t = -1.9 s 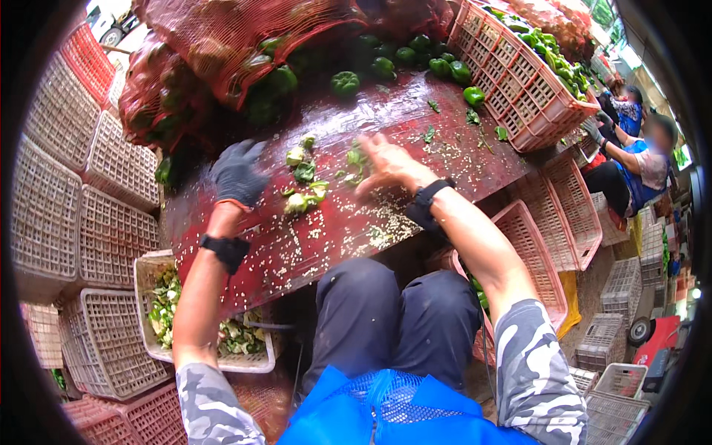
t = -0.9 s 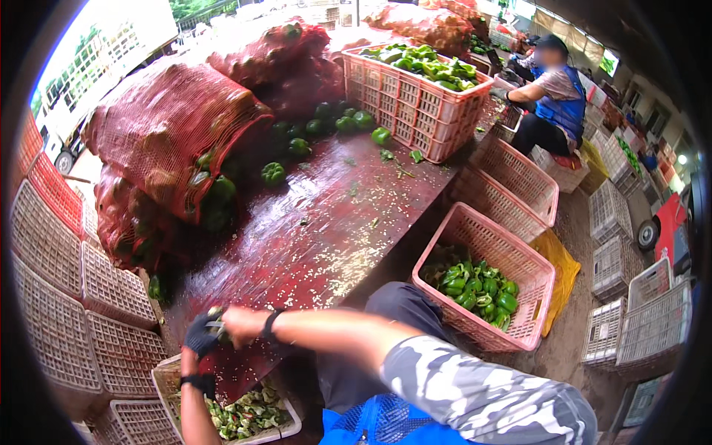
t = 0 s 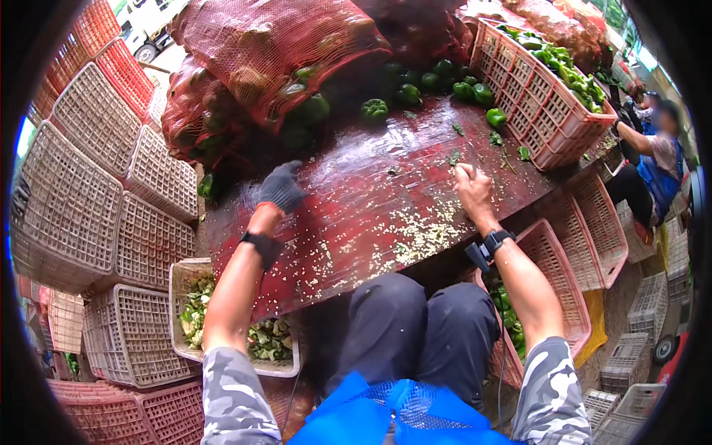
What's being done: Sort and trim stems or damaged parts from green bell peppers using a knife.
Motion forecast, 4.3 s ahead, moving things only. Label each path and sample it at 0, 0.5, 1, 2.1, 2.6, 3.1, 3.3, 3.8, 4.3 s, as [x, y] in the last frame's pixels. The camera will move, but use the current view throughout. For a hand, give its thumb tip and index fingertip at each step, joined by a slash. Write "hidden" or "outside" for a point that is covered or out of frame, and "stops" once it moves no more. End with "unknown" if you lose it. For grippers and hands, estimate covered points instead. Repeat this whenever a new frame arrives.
curved knife: [458, 162] [475, 185] [477, 185] [476, 184] [477, 186] [473, 188] [470, 185] stops
red mesh sack of peppers: [273, 47] [273, 47] [286, 43] [295, 43] [281, 33] [308, 25] [309, 38] [294, 35] [284, 38]
long-stemmed green bell pepper: hidden hidden hidden hidden hidden hidden hidden [378, 136] [436, 149]
round green bell pepper: [315, 108] [311, 110] [331, 108] [395, 110] [395, 110] [395, 110] [395, 110] hidden hidden
left hand: [306, 188]/[299, 161] [307, 131]/[283, 119] [314, 112]/[310, 106] [337, 123]/[328, 102] [289, 64]/[283, 64] [324, 77]/[314, 80] [318, 128]/[313, 133] [291, 103]/[289, 99] [298, 94]/[291, 97]
right hand: [460, 169]/[457, 168] [459, 193]/[458, 192] [462, 192]/[460, 195] [460, 194]/[459, 196] [462, 193]/[460, 197] [459, 193]/[457, 196] [457, 192]/[456, 196] [456, 191]/[455, 194] [456, 186]/[455, 192]

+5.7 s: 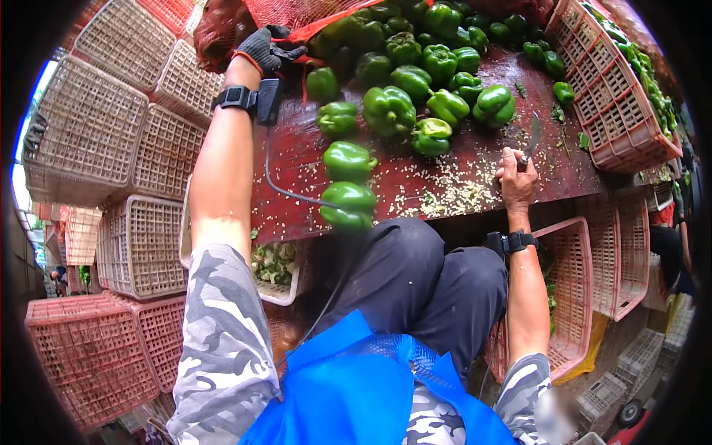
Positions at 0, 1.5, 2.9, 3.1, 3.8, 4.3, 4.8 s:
curved knife: [530, 147] hidden [315, 230] [369, 234] [574, 291] [562, 276] [541, 281]
red mesh sack of peppers: [306, 13] outside stops
large pale-topped green pepper: hidden hidden [233, 253] [317, 242] [519, 267] [547, 233] [545, 209]
dark green bell pepper: [348, 205] [360, 199] [348, 163] stops
left hand: [286, 35]/[289, 35] [305, 217]/[304, 214] [233, 264]/[240, 242] [328, 249]/[333, 213] [513, 284]/[532, 249] [538, 244]/[558, 205] [515, 218]/[536, 200]
right hand: [507, 149]/[505, 154] [351, 215]/[344, 170] [306, 273]/[314, 231] [328, 291]/[347, 222] [524, 315]/[549, 269] [554, 297]/[538, 299] [538, 302]/[526, 299]

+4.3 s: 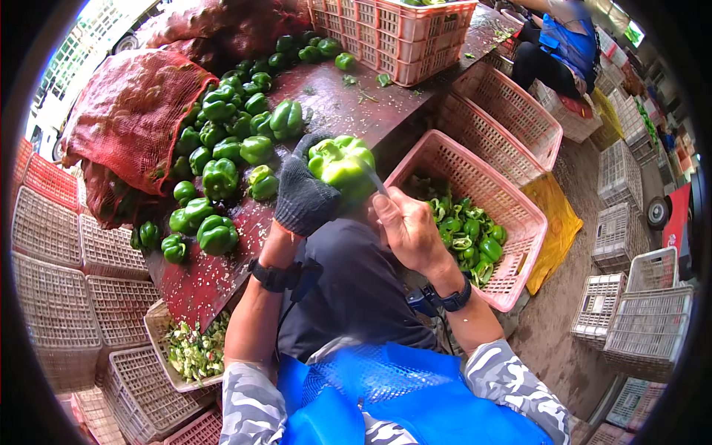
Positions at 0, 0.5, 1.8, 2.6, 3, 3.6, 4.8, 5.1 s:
curved knife: [376, 181] [392, 201] [507, 194] [470, 221] [463, 199] [463, 180] [522, 190] [479, 187]
large pale-topped green pepper: [342, 167] [352, 153] [449, 201] [428, 212] [437, 196] [434, 189] [440, 185] [454, 195]
left hand: [341, 180]/[332, 143] [335, 179]/[338, 154] [439, 201]/[453, 184] [419, 221]/[428, 213] [426, 217]/[437, 199] [424, 203]/[431, 177] [429, 200]/[442, 171] [460, 201]/[458, 184]
right hand: [379, 200]/[383, 214] [399, 216]/[398, 224] [477, 217]/[470, 192] [455, 227]/[464, 186] [449, 213]/[457, 179] [444, 208]/[442, 190] [503, 202]/[493, 193] [454, 217]/[467, 197]

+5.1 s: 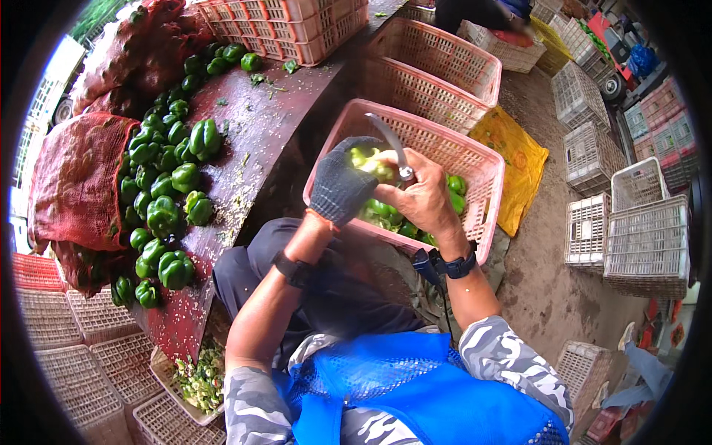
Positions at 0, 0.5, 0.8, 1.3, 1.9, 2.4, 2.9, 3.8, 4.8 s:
curved knife: [395, 147] [385, 149] [397, 142] [420, 136] [415, 132] [382, 132] [365, 128] [321, 167] [212, 186]
large pale-topped green pepper: [372, 162] [346, 165] [343, 158] [338, 156] [356, 146] [332, 151] [308, 132] hidden hidden
dark green bell pepper: [176, 269] [176, 269] [176, 269] [176, 269] [176, 269] [176, 269] [176, 269] [177, 268] [215, 237]
left hand: [380, 167]/[376, 149] [350, 164]/[359, 144] [343, 163]/[348, 145] [340, 160]/[333, 140] [353, 148]/[346, 122] [337, 157]/[334, 142] [320, 133]/[311, 130] [184, 279]/[162, 260] [227, 249]/[192, 210]
right hand: [375, 187]/[385, 161] [358, 184]/[360, 165] [356, 181]/[359, 166] [388, 160]/[397, 137] [369, 162]/[364, 145] [350, 169]/[341, 161] [318, 152]/[317, 145] [332, 186]/[329, 171] [220, 225]/[215, 209]

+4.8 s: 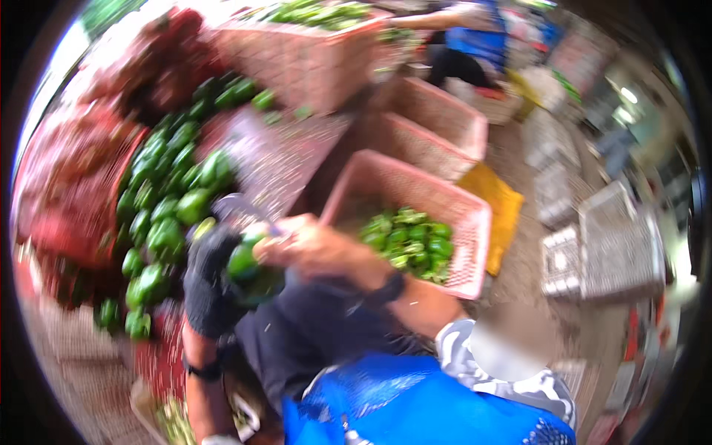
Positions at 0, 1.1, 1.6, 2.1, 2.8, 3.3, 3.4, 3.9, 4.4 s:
curved knife: [254, 215] [365, 215] [384, 198] [349, 208] [374, 200] [373, 197] [373, 199] [398, 197] [435, 190]
dark green bell pepper: [254, 267] [298, 239] [314, 214] [323, 210] [344, 217] [347, 212] [348, 213] [365, 212] [339, 207]
left hand: [261, 280]/[234, 236] [296, 241]/[288, 225] [312, 216]/[300, 183] [330, 228]/[317, 186] [340, 218]/[341, 196] [361, 226]/[336, 188] [356, 222]/[337, 191] [373, 230]/[358, 190] [350, 215]/[349, 195]
right hand: [264, 254]/[250, 240] [335, 252]/[320, 209] [362, 221]/[361, 197] [356, 223]/[359, 236] [369, 231]/[353, 184] [358, 229]/[357, 191] [358, 232]/[357, 192] [379, 230]/[374, 198] [414, 217]/[396, 195]

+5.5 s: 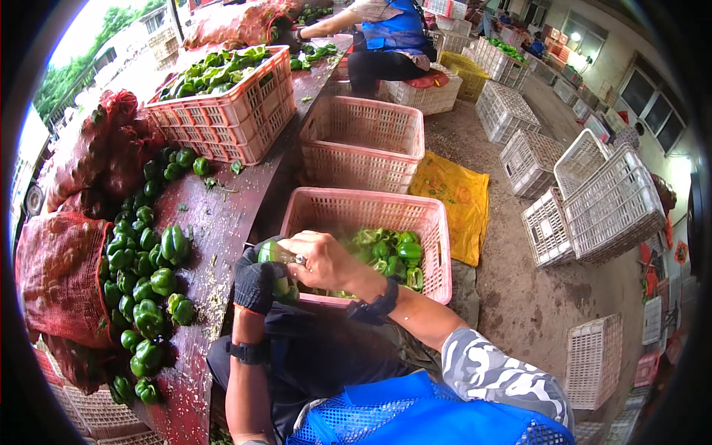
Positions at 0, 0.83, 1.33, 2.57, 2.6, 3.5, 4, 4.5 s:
curved knife: [291, 255] [318, 204] [301, 242] [338, 247] [337, 249] [310, 244] [230, 232] [230, 233]
dark green bell pepper: [276, 265] [288, 257] hidden hidden hidden hidden hidden hidden
long-stemmed green bell pepper: [175, 245] [175, 245] [175, 245] [173, 241] [173, 240] [189, 246] [207, 238] [219, 239]
left hand: [279, 265]/[283, 243] [294, 254]/[289, 248] [310, 256]/[310, 244] [182, 244]/[174, 252] [178, 239]/[168, 246] [193, 245]/[187, 247] [203, 245]/[202, 228] [217, 253]/[219, 250]
right hand: [290, 268]/[281, 247] [308, 226]/[307, 217] [314, 262]/[303, 241] [341, 263]/[339, 250] [340, 264]/[338, 250] [303, 261]/[306, 260] [234, 245]/[237, 262] [234, 246]/[242, 269]

